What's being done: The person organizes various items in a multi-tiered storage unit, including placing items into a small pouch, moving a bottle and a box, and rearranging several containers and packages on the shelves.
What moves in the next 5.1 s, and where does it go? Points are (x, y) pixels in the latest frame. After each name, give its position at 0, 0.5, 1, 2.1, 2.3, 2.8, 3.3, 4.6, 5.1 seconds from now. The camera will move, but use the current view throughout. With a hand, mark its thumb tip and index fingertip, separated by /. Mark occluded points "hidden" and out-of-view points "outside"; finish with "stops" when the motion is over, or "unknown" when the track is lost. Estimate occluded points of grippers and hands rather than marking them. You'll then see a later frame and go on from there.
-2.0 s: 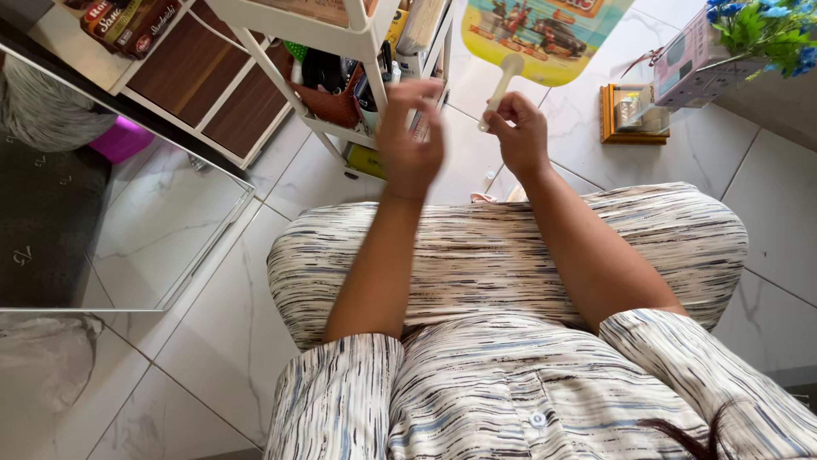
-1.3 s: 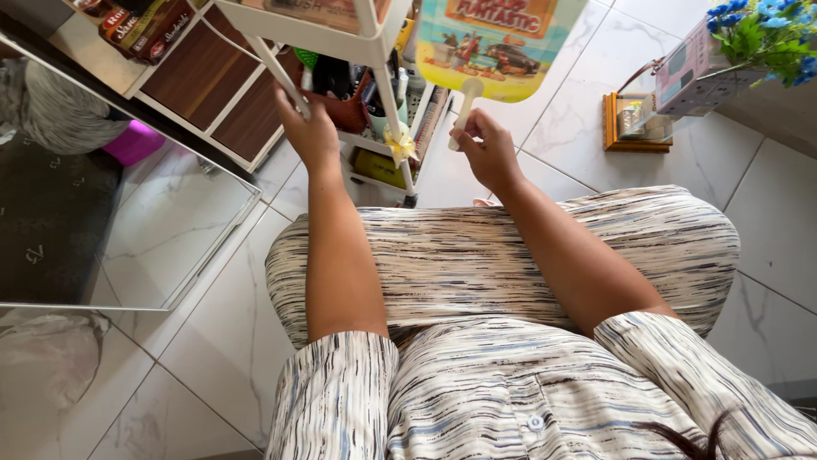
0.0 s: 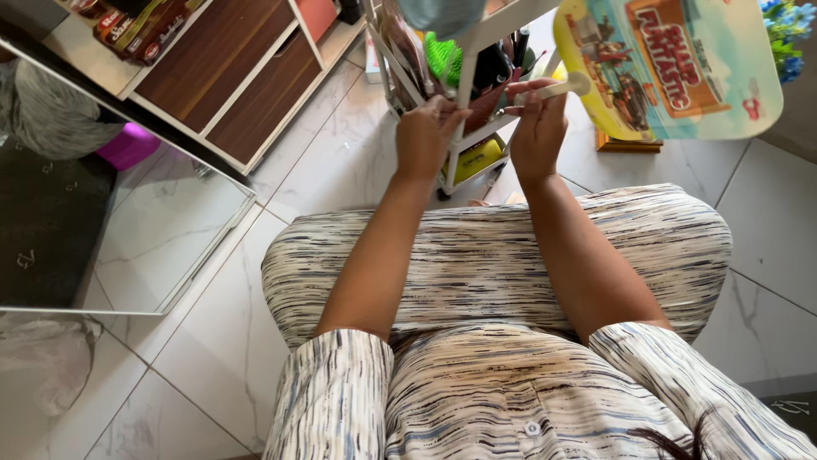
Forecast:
colorful printed hand fan: (664, 66) (589, 68) (429, 37) (411, 48) (420, 40) (425, 43) (424, 35) hidden hidden
white multi-tier rolling cart: (453, 70) (456, 37) (468, 34) stops
left hand: (470, 111)/(456, 107) (517, 84)/(513, 77) (391, 76)/(366, 45) (427, 42)/(367, 26) (442, 15)/outside (428, 26)/(381, 23) (417, 58)/(424, 60) (385, 245)/(382, 249) (388, 240)/(392, 236)
right hand: (534, 90)/(529, 84) (530, 97)/(524, 92) (503, 110)/(497, 90) (496, 110)/(492, 96) (506, 115)/(502, 87) (514, 122)/(533, 103) (514, 122)/(515, 109) (456, 139)/(437, 145) (448, 255)/(435, 248)

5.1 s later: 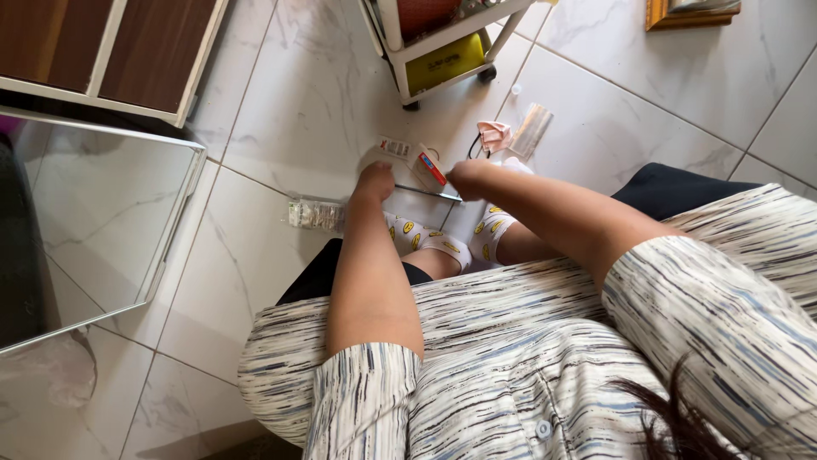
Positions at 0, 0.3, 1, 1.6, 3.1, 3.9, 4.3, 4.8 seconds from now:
small yellow and red box: (431, 167) (437, 161) (427, 115) (452, 86) hidden hidden (410, 77) (449, 41)
left hand: (385, 178)/(389, 170) (385, 174)/(387, 166) (410, 112)/(413, 107) (419, 92)/(418, 78) (402, 102)/(399, 64) (399, 76)/(392, 74) (400, 73)/(393, 63) (414, 98)/(413, 100)
right hand: (458, 193)/(441, 185) (453, 180)/(440, 178) (443, 114)/(438, 99) (469, 84)/(462, 72) (407, 68)/(399, 61) (406, 76)/(402, 71) (402, 87)/(400, 68) (441, 47)/(441, 34)

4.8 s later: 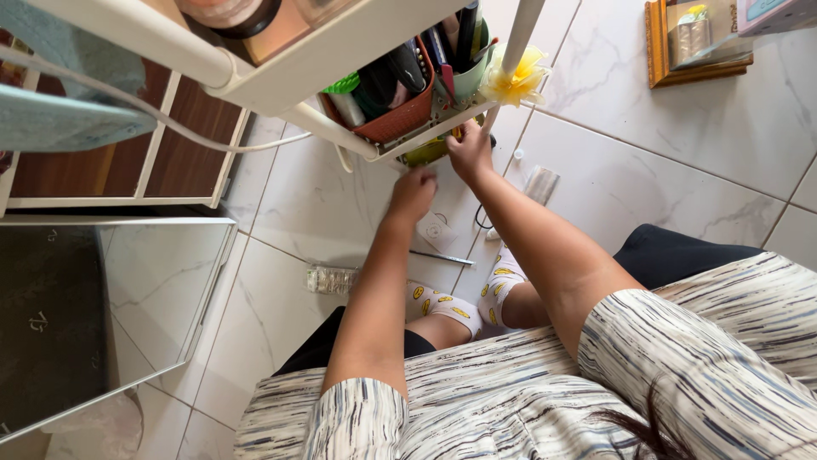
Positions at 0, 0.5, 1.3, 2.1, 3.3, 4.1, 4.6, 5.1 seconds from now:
small yellow and red box: (457, 133) (438, 147) (441, 151) hidden (441, 144) stops
left hand: (430, 182)/(431, 182) (430, 173)/(415, 141) (439, 186)/(424, 149) (453, 166)/(413, 144) (442, 202)/(436, 164) (385, 215)/(375, 204) (378, 209)/(373, 204) (445, 195)/(430, 177)
right hand: (452, 136)/(452, 124) (465, 136)/(458, 122) (452, 155)/(450, 135) (437, 150)/(452, 118) (477, 173)/(449, 138) (526, 187)/(562, 157) (533, 174)/(568, 147) (631, 63)/(690, 45)

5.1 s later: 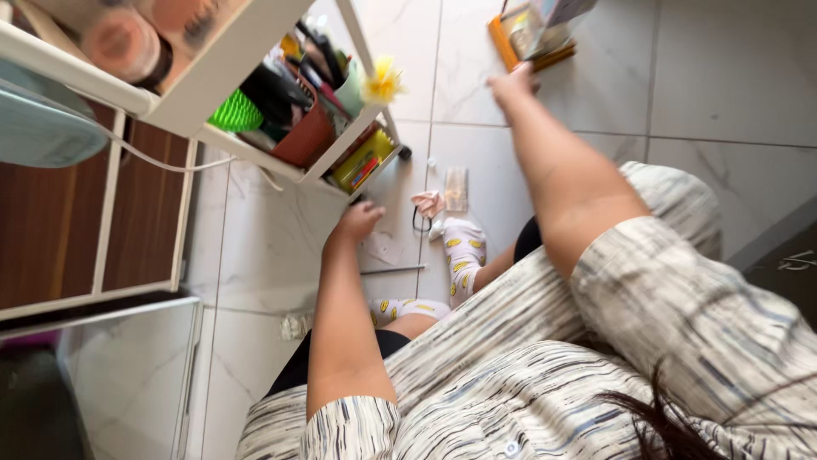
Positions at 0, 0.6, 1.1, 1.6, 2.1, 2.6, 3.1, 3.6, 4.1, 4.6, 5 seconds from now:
white multi-tier rolling cart: (281, 102) (281, 102) (281, 102) (307, 124) (323, 118) (342, 97) (354, 77) (373, 56) (388, 45) (380, 45) (325, 48)
left hand: (384, 210)/(370, 203) (403, 240)/(398, 243) (332, 196)/(308, 180) (342, 186)/(298, 165) (358, 166)/(310, 160) (371, 156)/(322, 147) (377, 146)/(332, 131) (385, 124)/(340, 109) (403, 116)/(344, 95) (387, 93)/(327, 92) (350, 102)/(308, 94)
right hand: (485, 83)/(518, 65) (450, 194)/(462, 137) (396, 153)/(402, 117) (388, 132)/(384, 106) (410, 120)/(406, 100) (423, 118)/(422, 97) (434, 112)/(432, 90) (450, 102)/(450, 79) (467, 97)/(469, 60) (452, 112)/(456, 71) (404, 137)/(404, 99)

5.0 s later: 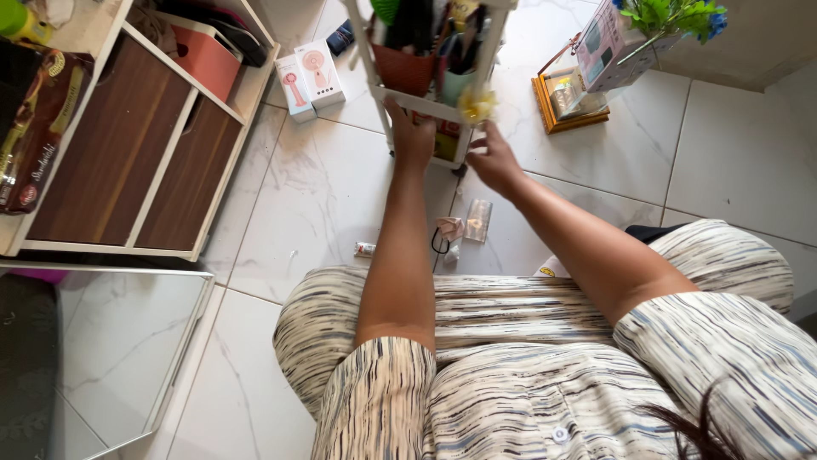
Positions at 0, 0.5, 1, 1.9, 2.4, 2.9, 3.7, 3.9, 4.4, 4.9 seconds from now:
white multi-tier rolling cart: (428, 61) (401, 48) (389, 58) (384, 66) (381, 86) (367, 113) stops
blue and white envelope box: hidden (457, 5) (457, 5) (457, 5) (457, 5) (457, 5) (422, 134) (419, 139) (422, 134) (430, 141)
left hand: (427, 115)/(388, 99) (419, 154)/(409, 130) (368, 157)/(359, 151) (421, 154)/(413, 146) (398, 137)/(369, 113) (395, 147)/(354, 124) (406, 147)/(372, 114) (401, 151)/(377, 111) (397, 151)/(372, 109) (401, 153)/(367, 112)
right hand: (471, 158)/(477, 124) (410, 172)/(407, 128) (390, 201)/(371, 153) (469, 78)/(483, 32) (469, 95)/(473, 62) (466, 120)/(475, 89) (461, 111)/(467, 63) (461, 106)/(468, 61) (463, 101)/(467, 59) (464, 99)/(463, 58)

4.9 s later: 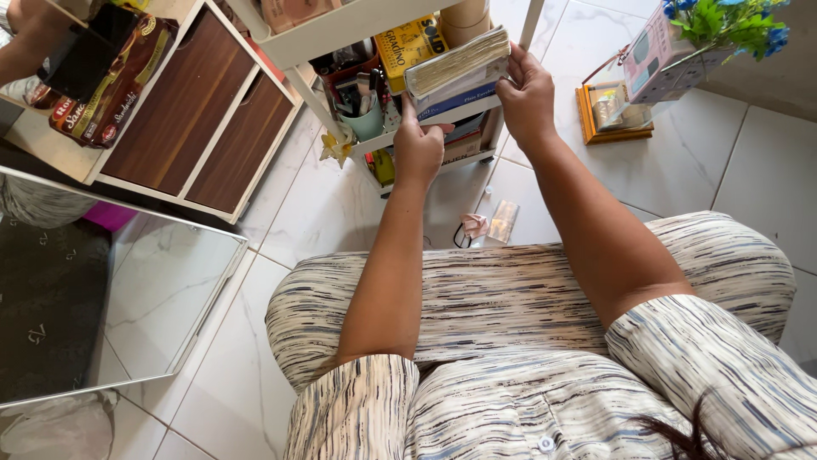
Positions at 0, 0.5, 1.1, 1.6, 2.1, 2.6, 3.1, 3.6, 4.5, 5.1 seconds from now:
blue and white envelope box: (458, 77) (463, 88) (480, 144) (486, 145) (568, 119) (602, 102) (573, 88) (574, 87) (614, 56) (645, 73)
beige cylindrical bottle: (465, 20) (465, 20) (465, 20) (465, 20) (465, 20) (465, 20) (465, 20) (465, 20) (464, 33) (456, 77)
left hand: (433, 129)/(404, 86) (433, 132)/(398, 93) (444, 152)/(418, 127) (446, 142)/(451, 126) (451, 103)/(454, 74) (439, 101)/(428, 64) (428, 87)/(433, 64) (456, 53)/(423, 7) (474, 31)/(442, 4) (469, 113)/(439, 66)
right hand: (501, 81)/(505, 40) (494, 81)/(515, 62) (525, 152)/(529, 138) (520, 164)/(537, 144) (594, 134)/(605, 113) (600, 137)/(612, 117) (587, 124)/(597, 105) (592, 127)/(603, 108) (620, 109)/(634, 90) (633, 106)/(641, 87)

